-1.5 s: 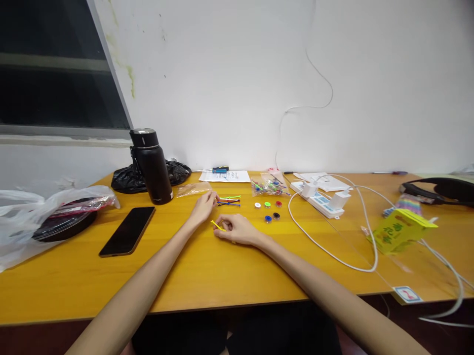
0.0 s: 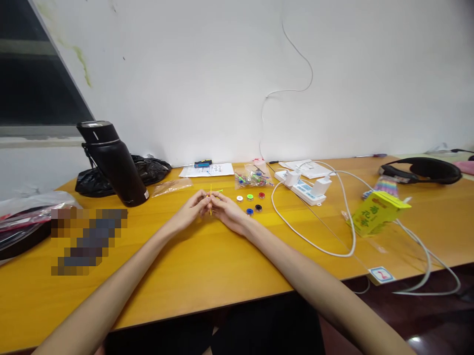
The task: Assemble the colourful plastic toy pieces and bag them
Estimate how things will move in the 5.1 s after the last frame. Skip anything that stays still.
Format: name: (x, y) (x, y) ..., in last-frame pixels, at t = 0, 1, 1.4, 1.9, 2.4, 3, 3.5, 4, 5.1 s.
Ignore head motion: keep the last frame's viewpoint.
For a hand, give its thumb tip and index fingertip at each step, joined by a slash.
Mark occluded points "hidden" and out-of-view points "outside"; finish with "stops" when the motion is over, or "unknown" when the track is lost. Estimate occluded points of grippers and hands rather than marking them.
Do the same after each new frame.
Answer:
yellow plastic disc: (210, 204) hidden hidden (202, 195) (248, 191) (264, 201) stops
left hand: (211, 198)/(209, 206) (187, 186)/(188, 191) (188, 183)/(193, 188) (199, 191)/(204, 197) (187, 186)/(193, 192) (189, 188)/(193, 194) (186, 192)/(190, 196) (191, 201)/(195, 203) (191, 200)/(196, 202)
right hand: (211, 196)/(208, 197) (214, 196)/(215, 196) (206, 200)/(204, 199) (202, 200)/(198, 193) (247, 196)/(249, 192) (269, 203)/(264, 198) (223, 206)/(218, 208) (215, 210)/(211, 213) (250, 197)/(243, 194)

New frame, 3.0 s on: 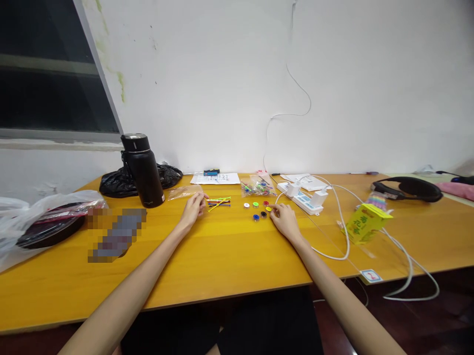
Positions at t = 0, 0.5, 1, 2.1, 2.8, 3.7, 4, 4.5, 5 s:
green plastic stick: (220, 199) (220, 199) (220, 199) (220, 199) hidden (230, 183) (223, 191) (220, 194) (221, 197)
green plastic disc: (256, 204) (256, 204) (256, 204) hidden (227, 202) (207, 196) (215, 200) stops
left hand: (206, 193)/(208, 199) (201, 198)/(204, 201) (204, 206)/(208, 208) (205, 204)/(208, 207) (221, 203)/(222, 199) (210, 195)/(209, 194) (218, 199)/(217, 197) stops
right hand: (273, 211)/(269, 207) (234, 211)/(229, 213) (226, 215)/(222, 217) (256, 205)/(250, 202) (228, 204)/(222, 200) (237, 189)/(235, 190) (230, 196)/(230, 198) (227, 198)/(227, 202) (227, 202)/(227, 206)

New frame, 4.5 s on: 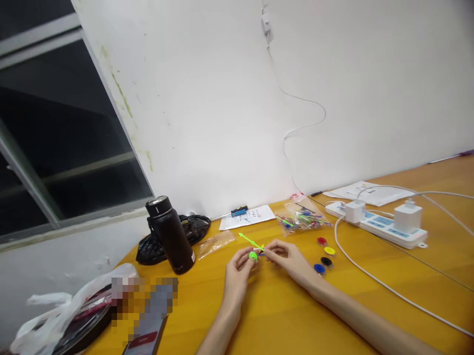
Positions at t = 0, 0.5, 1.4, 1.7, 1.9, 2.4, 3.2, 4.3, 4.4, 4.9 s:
green plastic stick: (253, 243) (254, 247) (252, 252) (252, 253) (252, 252) (252, 253) (220, 266) (203, 286) stops
green plastic disc: (253, 255) (249, 252) (251, 254) (252, 253) (252, 254) (251, 252) (220, 266) (204, 285) stops
white plastic disc: (292, 251) (292, 251) (292, 251) (292, 251) (292, 251) (292, 251) (292, 251) (294, 251) (293, 250) (264, 261)
left hand: (258, 256)/(255, 249) (255, 254)/(252, 247) (256, 257)/(252, 247) (256, 257)/(252, 247) (257, 258)/(253, 247) (257, 258)/(254, 247) (226, 269)/(222, 261) (215, 264)/(213, 257) (234, 258)/(234, 255) (268, 262)/(268, 255)
right hand: (263, 250)/(265, 254) (264, 256)/(266, 260) (262, 259)/(267, 263) (263, 263)/(268, 265) (264, 262)/(269, 264) (263, 265)/(267, 267) (260, 275)/(262, 282) (293, 252)/(290, 250) (294, 252)/(290, 251) (269, 267)/(261, 258)

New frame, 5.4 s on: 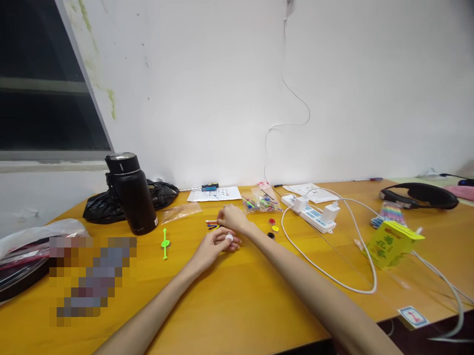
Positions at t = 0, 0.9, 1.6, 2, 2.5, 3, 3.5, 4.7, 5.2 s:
white plastic stick: (213, 222) (227, 227) (225, 231) (226, 230) (225, 230) (226, 230) (228, 226) (231, 227) (226, 229)
white plastic disc: (229, 238) (218, 225) (223, 229) (223, 229) (223, 229) (224, 228) (226, 226) (228, 227) (225, 227)
left hand: (236, 237)/(235, 237) (223, 226)/(221, 217) (227, 229)/(227, 221) (227, 230)/(226, 221) (227, 231)/(226, 221) (228, 233)/(226, 221) (228, 233)/(228, 219) (230, 236)/(232, 219) (227, 228)/(230, 219)
right hand: (220, 219)/(219, 221) (228, 228)/(227, 227) (225, 230)/(225, 229) (225, 230)/(226, 229) (226, 230)/(226, 228) (226, 229)/(227, 227) (227, 225)/(227, 223) stops

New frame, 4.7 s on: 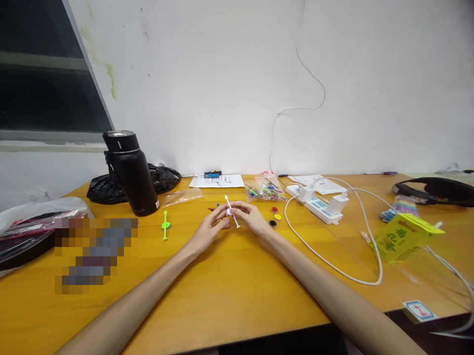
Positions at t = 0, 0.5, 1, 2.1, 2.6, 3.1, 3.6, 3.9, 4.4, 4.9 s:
blue plastic disc: (268, 227) (268, 227) (268, 227) (268, 227) (268, 227) (267, 228) (225, 219) (215, 209) stops
white plastic stick: (232, 211) (227, 212) (202, 208) (181, 218) stops
white plastic disc: (230, 211) (226, 211) (202, 205) (181, 213) (180, 218) stops
left hand: (231, 220)/(234, 204) (228, 212)/(232, 204) (207, 201)/(206, 199) (182, 209)/(185, 205) (212, 214)/(218, 218) (214, 218)/(221, 222) (225, 220)/(226, 217) (217, 211)/(214, 208) stops
right hand: (230, 210)/(227, 208) (227, 212)/(227, 208) (224, 214)/(222, 213) (223, 220)/(222, 222) (249, 207)/(251, 211) (269, 236)/(264, 227) (223, 225)/(224, 220) (224, 226)/(222, 226) (233, 220)/(234, 221) (235, 217)/(236, 220)

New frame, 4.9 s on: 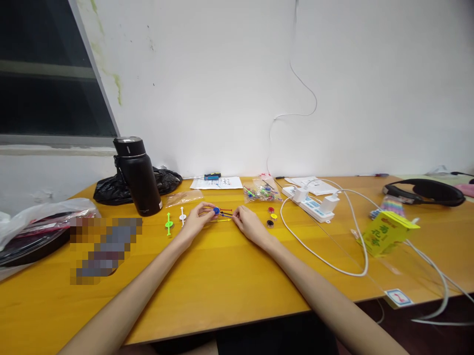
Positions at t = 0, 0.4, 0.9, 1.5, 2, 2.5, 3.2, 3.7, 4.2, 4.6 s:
blue plastic stick: (227, 214) (232, 210) (233, 192) (218, 204) (220, 204) (218, 207) (171, 218) (159, 232) stops
blue plastic disc: (216, 210) (217, 211) (210, 199) (219, 203) (220, 204) (219, 209) (171, 214) (160, 230) stops
left hand: (219, 211)/(215, 208) (219, 211)/(217, 207) (209, 200)/(208, 196) (216, 205)/(216, 199) (218, 206)/(219, 201) (221, 210)/(219, 207) (177, 215)/(174, 211) (163, 228)/(159, 230) (163, 219)/(157, 222) (210, 205)/(208, 210)
right hand: (234, 216)/(235, 218) (236, 209)/(238, 210) (238, 203)/(237, 199) (226, 211)/(227, 216) (225, 212)/(226, 216) (221, 219)/(222, 223) (220, 221)/(218, 225) (223, 226)/(220, 229) (228, 233)/(221, 235) (235, 240)/(234, 242)

